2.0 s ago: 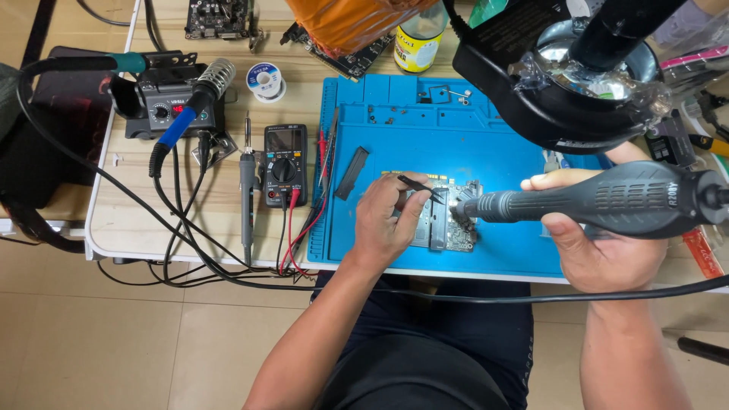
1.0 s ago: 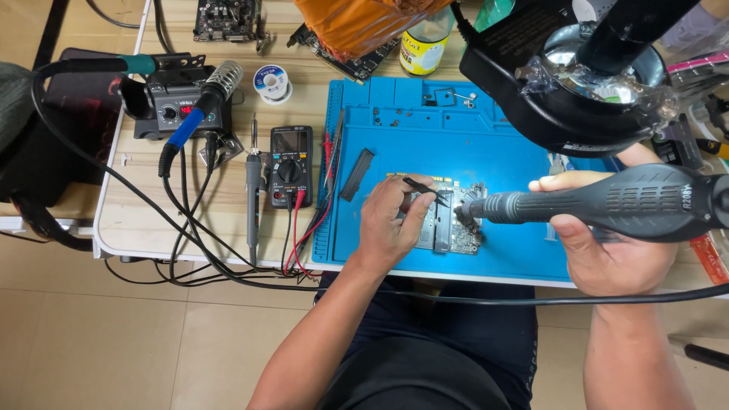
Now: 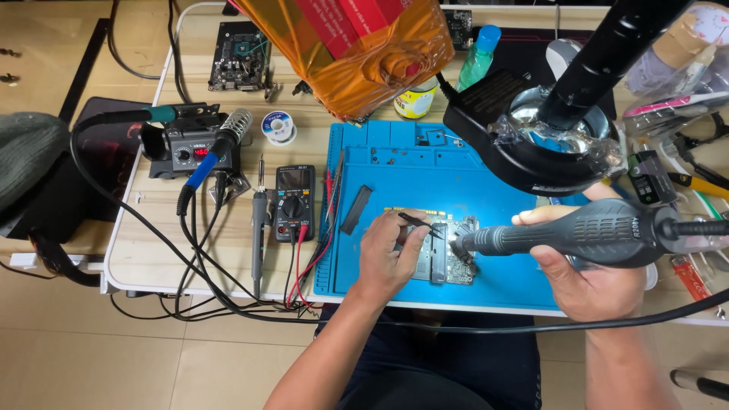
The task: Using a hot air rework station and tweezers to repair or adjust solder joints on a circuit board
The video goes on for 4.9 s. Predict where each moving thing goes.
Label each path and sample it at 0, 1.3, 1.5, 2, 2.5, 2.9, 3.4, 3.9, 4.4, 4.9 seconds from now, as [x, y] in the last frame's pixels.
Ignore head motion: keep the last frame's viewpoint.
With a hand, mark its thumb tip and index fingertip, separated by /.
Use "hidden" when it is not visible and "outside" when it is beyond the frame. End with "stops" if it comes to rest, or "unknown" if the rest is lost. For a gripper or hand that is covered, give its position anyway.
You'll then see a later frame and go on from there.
left hand: [424, 232]/[426, 220] [427, 233]/[427, 227] [430, 234]/[432, 226] [436, 239]/[437, 228] stops

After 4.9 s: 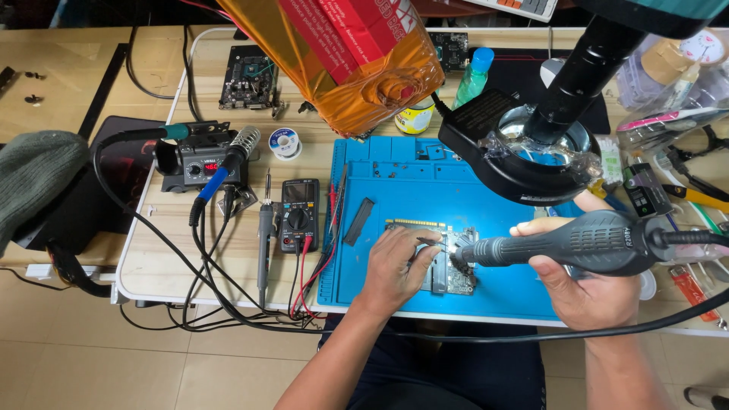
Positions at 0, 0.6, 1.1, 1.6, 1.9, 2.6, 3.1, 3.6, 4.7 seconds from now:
right hand: [534, 257]/[529, 234] [536, 256]/[530, 233] [536, 258]/[540, 222] [538, 257]/[534, 228] [537, 260]/[560, 205] [533, 257]/[543, 213] [538, 260]/[579, 196] [540, 261]/[569, 206] [540, 260]/[575, 200]

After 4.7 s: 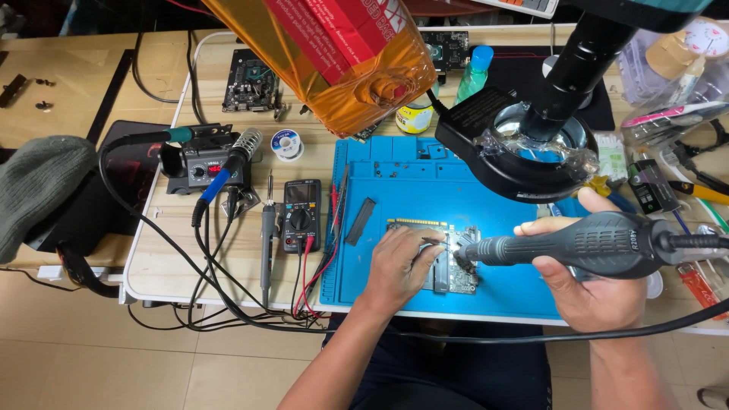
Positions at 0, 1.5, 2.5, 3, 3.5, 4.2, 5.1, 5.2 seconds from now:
right hand: [540, 258]/[576, 197] [537, 257]/[560, 208] [538, 254]/[536, 235] [542, 256]/[588, 191] [543, 251]/[591, 190] [536, 254]/[581, 192] [543, 262]/[585, 197] [545, 261]/[587, 197]

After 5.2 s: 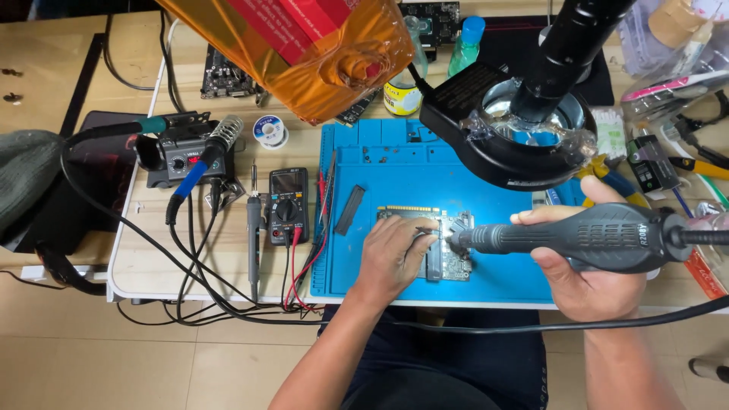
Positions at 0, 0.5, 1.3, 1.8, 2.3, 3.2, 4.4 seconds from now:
right hand: [539, 250]/[584, 181] [538, 251]/[584, 181] [538, 248]/[580, 181] [541, 250]/[586, 179] [531, 245]/[585, 175] [517, 244]/[551, 179] [518, 242]/[551, 185]

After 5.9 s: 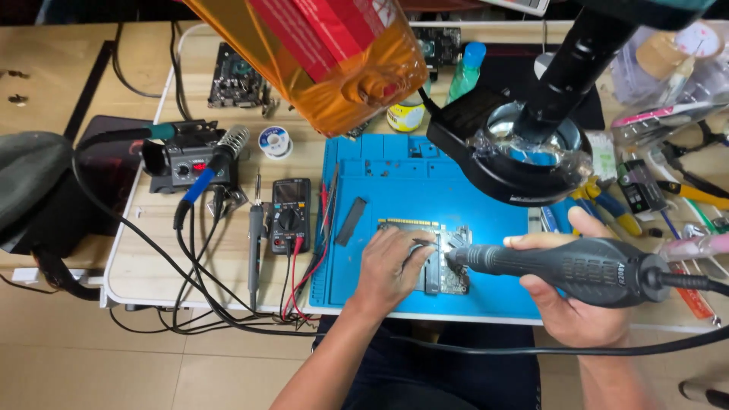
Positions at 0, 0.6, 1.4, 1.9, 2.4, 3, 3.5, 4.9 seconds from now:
right hand: [529, 277]/[573, 206] [524, 279]/[561, 214] [525, 274]/[533, 238] [526, 268]/[525, 240] [526, 267]/[531, 231] [525, 267]/[523, 242] [523, 266]/[523, 239] [525, 267]/[529, 237]

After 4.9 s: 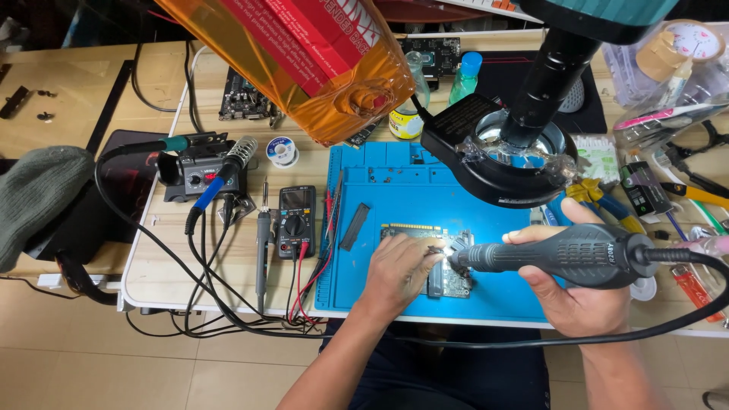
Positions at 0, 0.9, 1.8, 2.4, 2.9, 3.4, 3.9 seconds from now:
right hand: [524, 267]/[528, 237] [527, 267]/[568, 200] [529, 266]/[573, 199] [531, 272]/[571, 205] [529, 272]/[563, 210] [528, 270]/[558, 213] [525, 269]/[543, 219]

